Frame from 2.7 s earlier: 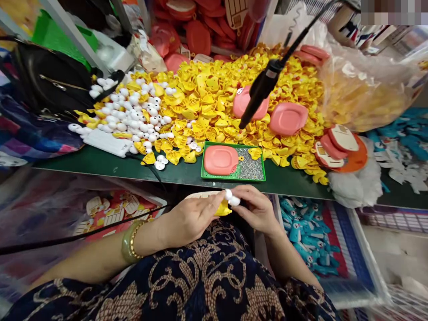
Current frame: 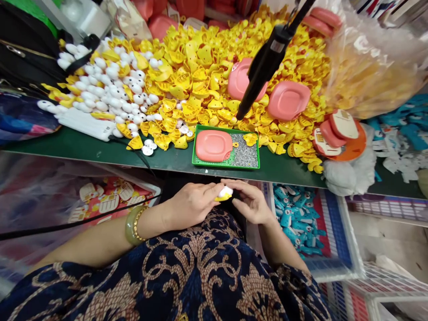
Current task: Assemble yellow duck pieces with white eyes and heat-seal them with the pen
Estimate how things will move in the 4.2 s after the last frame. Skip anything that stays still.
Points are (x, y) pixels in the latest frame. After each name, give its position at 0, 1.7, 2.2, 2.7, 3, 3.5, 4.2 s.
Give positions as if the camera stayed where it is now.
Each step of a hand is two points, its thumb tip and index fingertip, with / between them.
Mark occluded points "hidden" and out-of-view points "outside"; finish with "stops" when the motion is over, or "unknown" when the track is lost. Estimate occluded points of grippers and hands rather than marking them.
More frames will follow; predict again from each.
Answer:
yellow duck piece: (223, 197) hidden hidden (177, 133) (196, 158) (207, 161) (207, 162)
white eyes piece: (226, 191) hidden hidden (181, 127) (199, 153) (206, 156) (206, 157)
pink soap dish with cream insert: hidden hidden hidden (185, 164) (192, 186) (201, 186) (202, 186)
pink soap dish shell: (214, 145) (287, 99) (330, 93) stops
black corded pen tool: (265, 68) (265, 68) (265, 68) (288, 78) (272, 110) (253, 132) (244, 130)
right hand: (230, 201)/(224, 185) (295, 104)/(297, 107) (307, 105)/(318, 100) (273, 76)/(276, 79) (254, 127)/(261, 119) (237, 146)/(240, 126) (230, 148)/(233, 130)

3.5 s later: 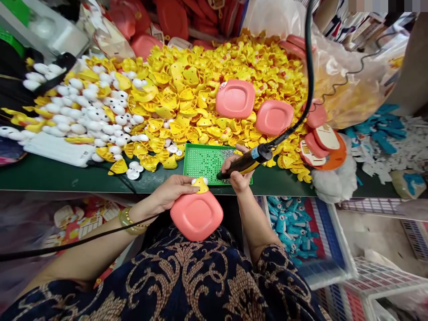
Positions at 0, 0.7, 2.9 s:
yellow duck piece: (201, 185) (201, 187) (207, 192)
white eyes piece: (200, 181) (199, 181) (206, 187)
black corded pen tool: (247, 161) (237, 160) hidden
left hand: (202, 190)/(203, 186) (202, 192)/(204, 187) (208, 196)/(209, 194)
right hand: (231, 173)/(232, 148) (224, 175)/(225, 154) unknown

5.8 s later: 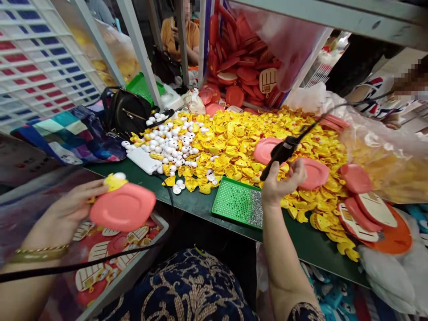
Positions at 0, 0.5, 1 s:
right hand: (271, 164)/(289, 159) (198, 173)/(196, 164) (214, 156)/(215, 159)

